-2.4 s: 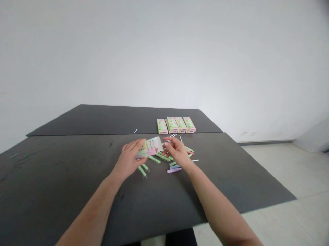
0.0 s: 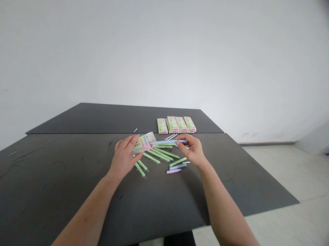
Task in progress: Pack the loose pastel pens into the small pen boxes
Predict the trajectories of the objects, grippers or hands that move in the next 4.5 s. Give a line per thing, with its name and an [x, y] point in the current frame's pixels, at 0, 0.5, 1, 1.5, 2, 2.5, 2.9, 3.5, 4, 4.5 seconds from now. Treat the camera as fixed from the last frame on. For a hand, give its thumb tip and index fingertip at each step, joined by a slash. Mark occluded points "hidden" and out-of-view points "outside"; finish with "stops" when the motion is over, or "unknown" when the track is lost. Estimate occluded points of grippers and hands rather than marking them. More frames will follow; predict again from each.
pink and green pen box: [141, 144] [143, 145] [143, 147] [144, 150] [144, 148] [146, 149] [145, 150] [146, 150] [139, 143] [139, 143]
pastel blue pen: [168, 142] [168, 144] [165, 146] [160, 150] [157, 148] hidden hidden hidden hidden hidden
left hand: [140, 150]/[140, 136] [140, 151]/[141, 137] [141, 153]/[144, 139] [143, 156]/[147, 141] [142, 154]/[144, 140] [144, 156]/[148, 142] [143, 156]/[147, 141] [143, 156]/[147, 142] [139, 150]/[138, 135] [138, 149]/[137, 135]
right hand: [177, 143]/[176, 141] [175, 144]/[173, 142] [170, 147]/[168, 145] [161, 153]/[158, 150] [166, 148]/[165, 146] [159, 153]/[156, 152] [158, 151]/[156, 151] [157, 152]/[154, 153] [186, 137]/[183, 135] [174, 147]/[168, 144]

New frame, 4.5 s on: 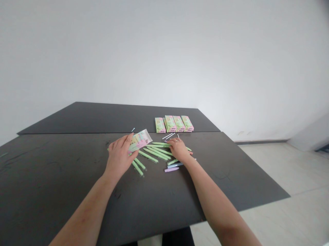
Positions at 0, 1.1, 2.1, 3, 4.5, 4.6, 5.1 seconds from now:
pink and green pen box: [136, 142] [139, 144] [140, 147] [140, 148] stops
left hand: [136, 148]/[134, 134] [137, 150]/[137, 136] [139, 153]/[140, 139] [138, 154]/[142, 140] stops
right hand: [171, 146]/[165, 143] [173, 141]/[169, 140] [167, 147]/[163, 146] [170, 146]/[166, 145] [167, 149]/[164, 148] stops

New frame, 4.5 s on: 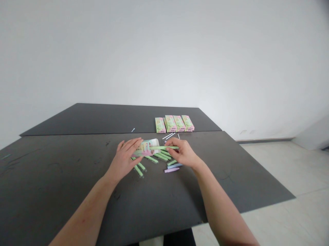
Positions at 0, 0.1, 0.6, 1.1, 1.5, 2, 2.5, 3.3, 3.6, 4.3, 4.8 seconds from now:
pastel green pen: [164, 148] [165, 148] [164, 149] [168, 144] [168, 137] [166, 149] [165, 148] hidden hidden [166, 143] [166, 143]
right hand: [168, 150]/[165, 148] [168, 150]/[165, 150] [168, 151]/[164, 150] [172, 144]/[171, 144] [176, 140]/[173, 139] [169, 151]/[167, 150] [167, 146]/[165, 142] [160, 154]/[155, 145] [160, 154]/[155, 145] [159, 147]/[153, 145] [156, 151]/[152, 149]

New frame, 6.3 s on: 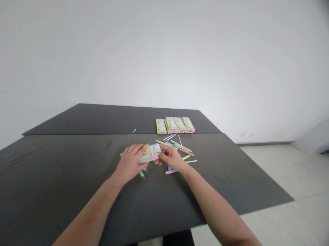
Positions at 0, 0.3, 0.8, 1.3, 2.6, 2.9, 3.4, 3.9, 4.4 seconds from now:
right hand: [156, 154]/[152, 149] [157, 154]/[151, 148] [159, 154]/[151, 145] [159, 158]/[154, 143] [158, 152]/[152, 146] [159, 151]/[153, 144] stops

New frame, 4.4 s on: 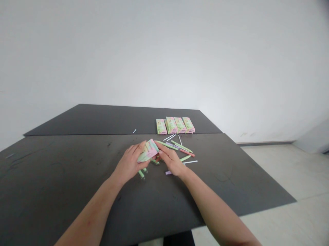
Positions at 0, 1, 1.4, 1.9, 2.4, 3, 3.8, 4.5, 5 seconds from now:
right hand: [159, 152]/[153, 142] [160, 154]/[154, 142] [159, 155]/[154, 143] [159, 155]/[155, 143] [158, 155]/[154, 143] [159, 157]/[155, 143] [158, 156]/[153, 146] [161, 160]/[156, 142] [162, 153]/[156, 144]

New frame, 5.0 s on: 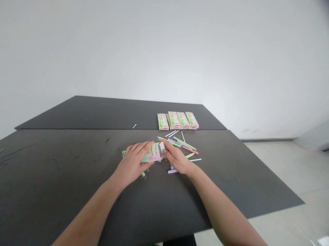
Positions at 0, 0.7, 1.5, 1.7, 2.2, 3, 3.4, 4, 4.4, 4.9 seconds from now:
right hand: [164, 152]/[157, 141] [166, 151]/[159, 147] [162, 153]/[158, 151] [161, 153]/[159, 154] [162, 153]/[160, 146] [161, 152]/[156, 140] stops

